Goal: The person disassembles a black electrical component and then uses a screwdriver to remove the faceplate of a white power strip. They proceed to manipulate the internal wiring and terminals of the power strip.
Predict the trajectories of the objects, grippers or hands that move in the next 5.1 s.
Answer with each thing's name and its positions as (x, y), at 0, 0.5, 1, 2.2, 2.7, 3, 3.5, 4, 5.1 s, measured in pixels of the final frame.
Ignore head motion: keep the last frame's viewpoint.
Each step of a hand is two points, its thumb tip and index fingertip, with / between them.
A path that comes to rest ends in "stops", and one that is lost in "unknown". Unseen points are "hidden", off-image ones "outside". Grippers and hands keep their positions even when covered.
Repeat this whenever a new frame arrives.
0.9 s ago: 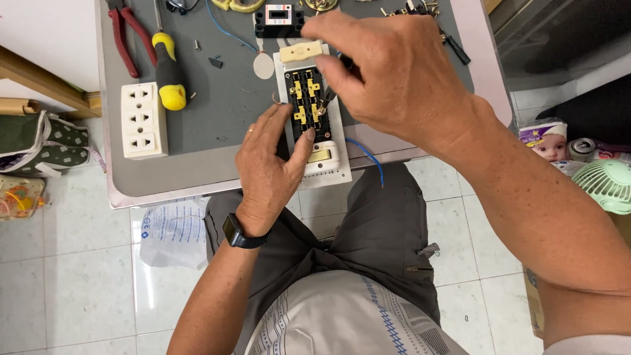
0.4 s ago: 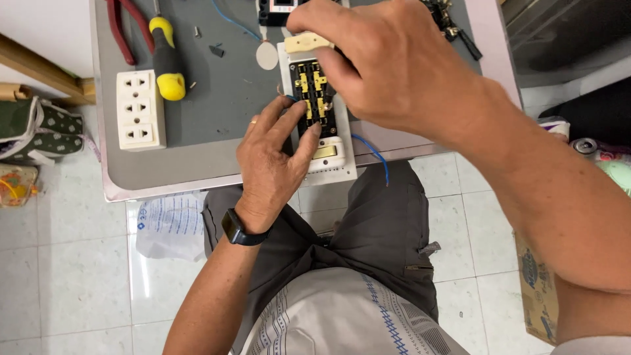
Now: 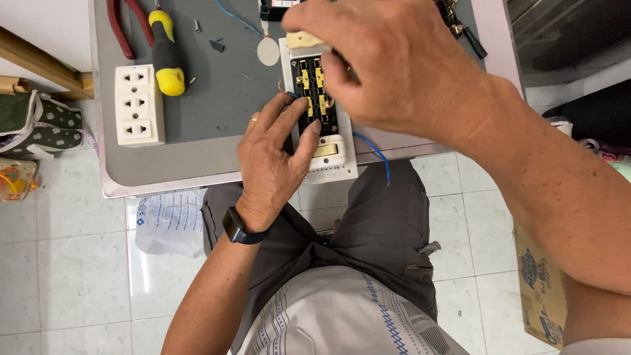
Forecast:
small black screwdriver with blue cap: (337, 75) (337, 65) (337, 55) (434, 95) (428, 86) (404, 93) (366, 105) (434, 81) (361, 94)
right hand: (337, 35)/(298, 25) (319, 37)/(293, 29) (336, 46)/(306, 38) (339, 95)/(344, 100) (338, 94)/(351, 106) (343, 95)/(352, 111) (353, 89)/(361, 103) (344, 95)/(344, 99) (349, 78)/(360, 98)

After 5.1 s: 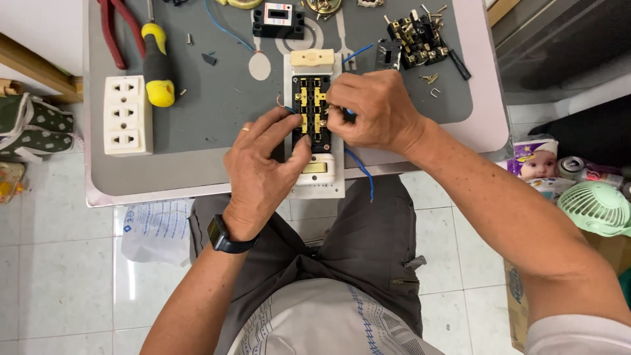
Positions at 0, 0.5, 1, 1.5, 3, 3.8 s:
small black screwdriver with blue cap: (345, 112) (362, 92) (442, 44) (410, 115) (316, 124) hidden
left hand: (305, 135)/(301, 116) (301, 137)/(301, 120) (303, 136)/(301, 118) (308, 145)/(307, 130) stops
right hand: (334, 97)/(344, 116) (335, 92)/(331, 95) (401, 42)/(395, 48) (401, 73)/(401, 51) (311, 114)/(320, 111) (338, 102)/(322, 82)

